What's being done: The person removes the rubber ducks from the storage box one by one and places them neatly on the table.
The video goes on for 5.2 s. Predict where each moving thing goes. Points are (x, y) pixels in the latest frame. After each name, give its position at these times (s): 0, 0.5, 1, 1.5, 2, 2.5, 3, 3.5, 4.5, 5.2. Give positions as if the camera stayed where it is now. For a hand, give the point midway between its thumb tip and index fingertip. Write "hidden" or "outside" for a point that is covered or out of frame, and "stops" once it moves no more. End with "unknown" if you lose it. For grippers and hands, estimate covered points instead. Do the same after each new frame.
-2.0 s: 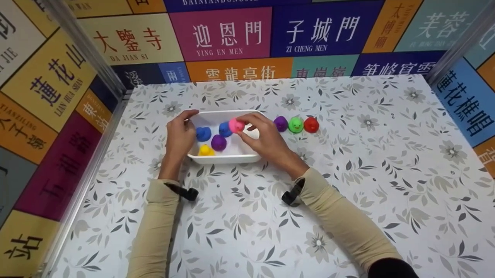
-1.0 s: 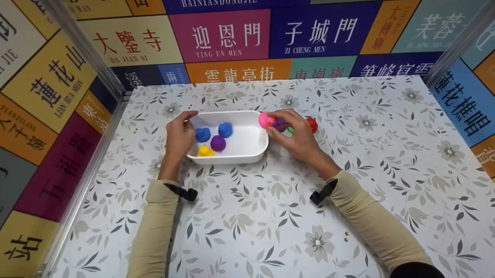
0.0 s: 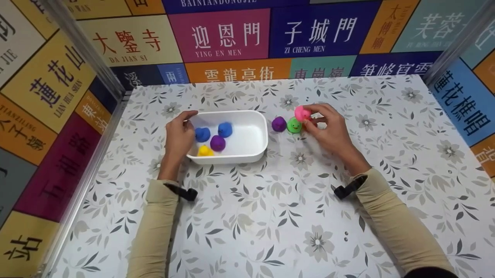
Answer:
pink rubber duck: (302, 114) (318, 114) (324, 118) (328, 123) stops
right hand: (309, 112) (325, 110) (329, 113) (332, 118) (331, 120) (330, 121) (330, 122) (328, 118) (309, 112) (280, 117)

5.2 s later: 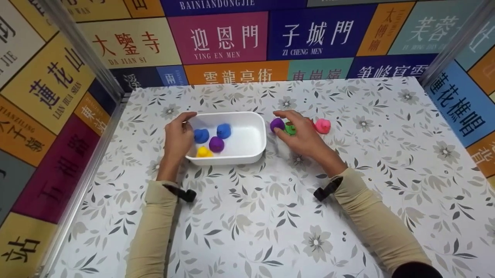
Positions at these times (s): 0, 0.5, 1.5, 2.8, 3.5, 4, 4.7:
purple rubber duck: (217, 144) (217, 144) (217, 144) (216, 144) (220, 141) (221, 135) (228, 130)
right hand: (279, 118) (256, 121) (229, 128) (217, 145) (220, 142) (222, 135) (230, 129)

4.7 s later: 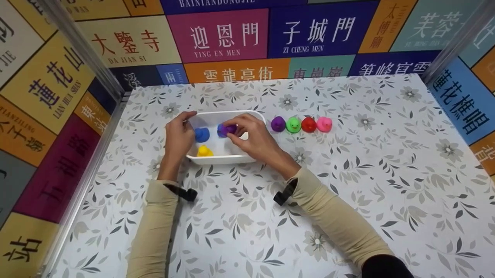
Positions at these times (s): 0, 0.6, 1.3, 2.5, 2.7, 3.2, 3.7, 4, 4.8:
purple rubber duck: (229, 129) (244, 126) (267, 124) (279, 138) stops
right hand: (231, 128) (247, 126) (271, 122) (283, 137) (283, 135) (284, 135) (284, 134) (283, 134) (277, 124)

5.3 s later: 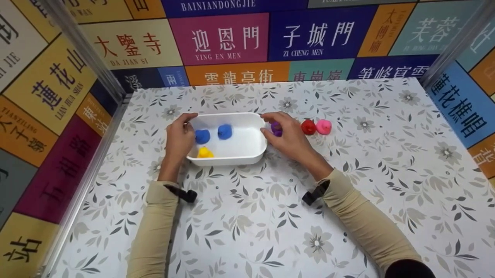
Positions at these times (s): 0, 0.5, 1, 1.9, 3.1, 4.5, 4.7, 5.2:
blue rubber duck: (224, 132) (224, 132) (224, 132) (224, 132) (228, 138) (233, 132) (238, 133) (249, 132)
right hand: (266, 120) (248, 124) (233, 125) (224, 133) (230, 137) (235, 132) (239, 134) (251, 133)

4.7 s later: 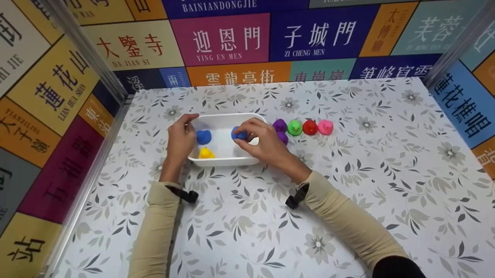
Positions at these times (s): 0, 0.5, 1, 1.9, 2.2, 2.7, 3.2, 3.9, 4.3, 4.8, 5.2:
blue rubber duck: (239, 134) (250, 132) (261, 132) (287, 133) (291, 135) (296, 138) stops
right hand: (240, 134) (252, 133) (265, 134) (291, 132) (296, 133) (300, 135) (300, 139) (300, 137) (299, 135) (285, 130) (271, 129)

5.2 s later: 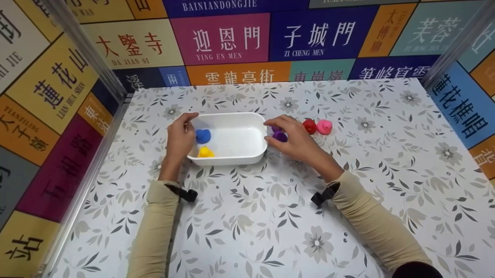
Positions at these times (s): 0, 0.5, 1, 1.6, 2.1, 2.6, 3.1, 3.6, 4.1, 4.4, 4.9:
yellow rubber duck: (205, 153) (205, 153) (205, 153) (205, 153) (205, 153) (203, 152) (208, 150) (210, 149) (210, 141) (208, 140) (217, 138)
right hand: (270, 129) (251, 130) (234, 133) (217, 137) (209, 143) (208, 146) (211, 145) (214, 143) (214, 133) (213, 133) (218, 132)

